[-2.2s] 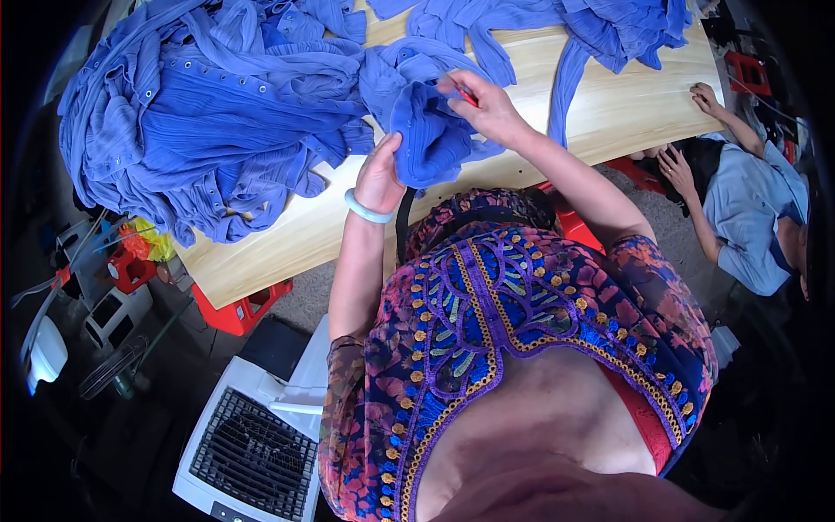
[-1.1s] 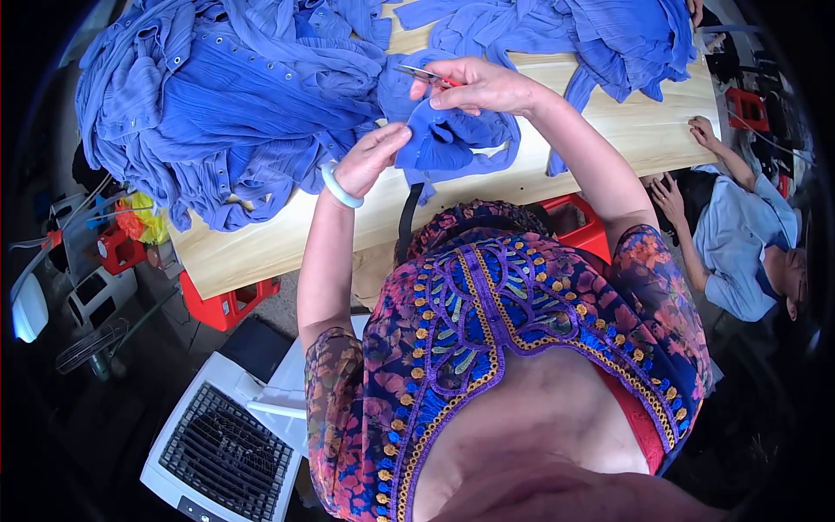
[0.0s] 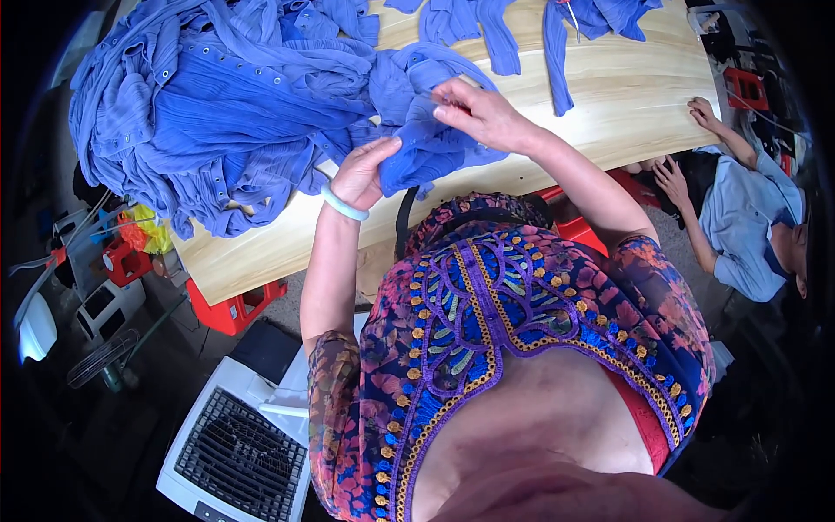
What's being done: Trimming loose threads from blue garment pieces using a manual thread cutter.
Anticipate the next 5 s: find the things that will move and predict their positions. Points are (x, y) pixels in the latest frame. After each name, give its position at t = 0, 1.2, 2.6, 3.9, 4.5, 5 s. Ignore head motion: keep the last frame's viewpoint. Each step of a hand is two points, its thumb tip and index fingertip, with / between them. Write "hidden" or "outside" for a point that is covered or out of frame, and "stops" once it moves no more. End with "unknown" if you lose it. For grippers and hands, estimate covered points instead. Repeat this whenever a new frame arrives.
red-handled thread snips: (451, 102) (424, 137) (428, 107) (422, 106) (431, 89) (429, 87)
blue ribbed garment: (423, 124) (417, 123) (420, 124) (420, 98) (421, 101) (415, 110)
left hand: (398, 141)/(411, 140) (384, 144)/(395, 135) (374, 151)/(385, 146) (374, 105)/(392, 103) (372, 113)/(385, 110) (353, 132)/(369, 125)
right hand: (438, 114)/(439, 100) (423, 153)/(419, 129) (426, 126)/(411, 116) (421, 125)/(422, 95) (426, 103)/(430, 81) (415, 103)/(403, 83)

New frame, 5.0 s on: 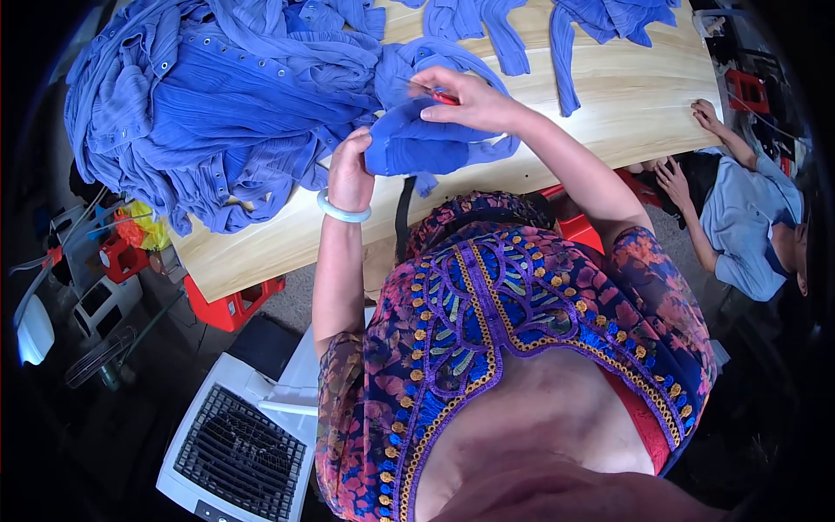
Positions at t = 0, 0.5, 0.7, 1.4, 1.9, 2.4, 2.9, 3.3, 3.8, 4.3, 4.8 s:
red-handled thread snips: (441, 97) (401, 79) (394, 59) (399, 58) (419, 112) (419, 114) (433, 112) (434, 115) (443, 113) (457, 108) (460, 106)
blue ribbed garment: (425, 120) (417, 123) (417, 121) (433, 123) (396, 125) (397, 123) (410, 119) (413, 118) (434, 112) (447, 111) (439, 108)
left hand: (361, 138)/(378, 132) (347, 146)/(361, 145) (357, 127)/(379, 128) (384, 93)/(403, 101) (372, 127)/(385, 122) (372, 120)/(383, 110) (386, 111)/(397, 105) (389, 111)/(398, 119) (401, 104)/(408, 113) (415, 97)/(424, 99) (420, 96)/(431, 98)
right hand: (426, 113)/(415, 90) (399, 103)/(388, 96) (389, 85)/(378, 79) (387, 85)/(374, 76) (418, 129)/(413, 102) (421, 130)/(415, 105) (434, 125)/(432, 100) (437, 127)/(436, 103) (447, 125)/(447, 101) (455, 125)/(460, 101) (455, 123)/(458, 97)

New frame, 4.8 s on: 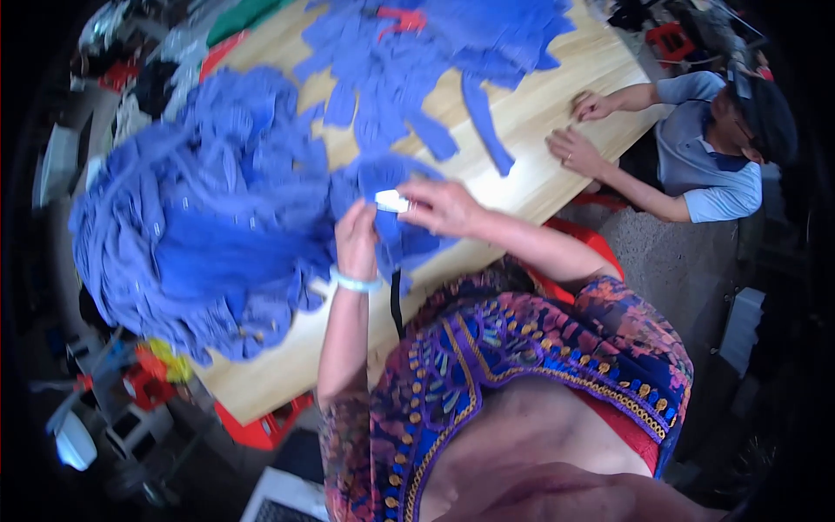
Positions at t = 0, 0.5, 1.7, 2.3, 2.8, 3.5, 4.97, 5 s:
red-handled thread snips: (404, 204) (400, 205) (401, 221) (401, 220) (399, 224) (401, 203) (431, 193) (433, 190)
left hand: (371, 207)/(380, 205) (367, 210)/(381, 203) (356, 215)/(367, 212) (351, 217)/(362, 211) (356, 216)/(366, 210) (368, 224)/(379, 215) (373, 209)/(381, 207) (371, 207)/(378, 205)
right hand: (406, 219)/(400, 196) (399, 221)/(397, 199) (404, 237)/(395, 212) (404, 235)/(394, 213) (403, 238)/(393, 217) (388, 220)/(387, 188) (411, 213)/(409, 195) (411, 208)/(410, 192)

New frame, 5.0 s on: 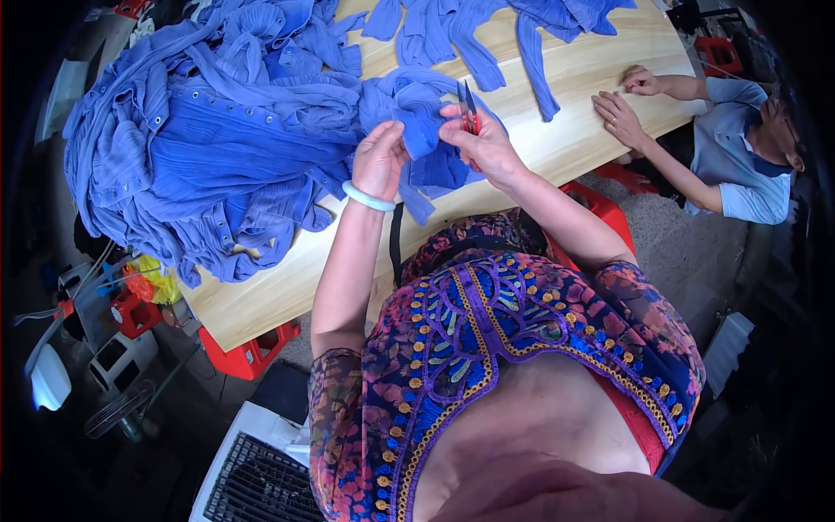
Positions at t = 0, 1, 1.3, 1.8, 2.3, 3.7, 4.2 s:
red-handled thread snips: (471, 119) (445, 141) (445, 144) (444, 141) (450, 131) (448, 135) (443, 134)
right hand: (444, 132)/(445, 116) (443, 155)/(442, 132) (442, 157)/(443, 137) (443, 155)/(443, 138) (443, 141)/(447, 128) (443, 146)/(445, 122) (442, 150)/(440, 125)

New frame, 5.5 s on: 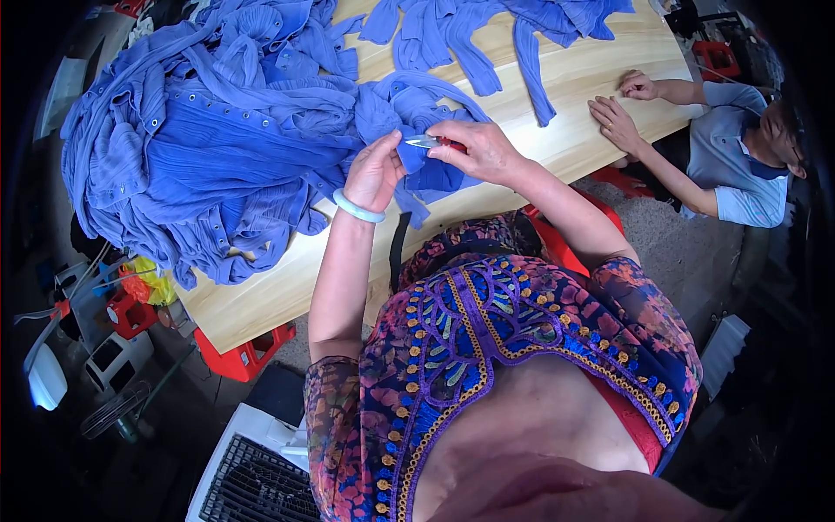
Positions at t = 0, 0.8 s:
red-handled thread snips: (437, 142) (450, 107)
left hand: (397, 137)/(407, 133) (428, 156)/(421, 150)
right hand: (436, 154)/(435, 134) (431, 119)/(422, 105)

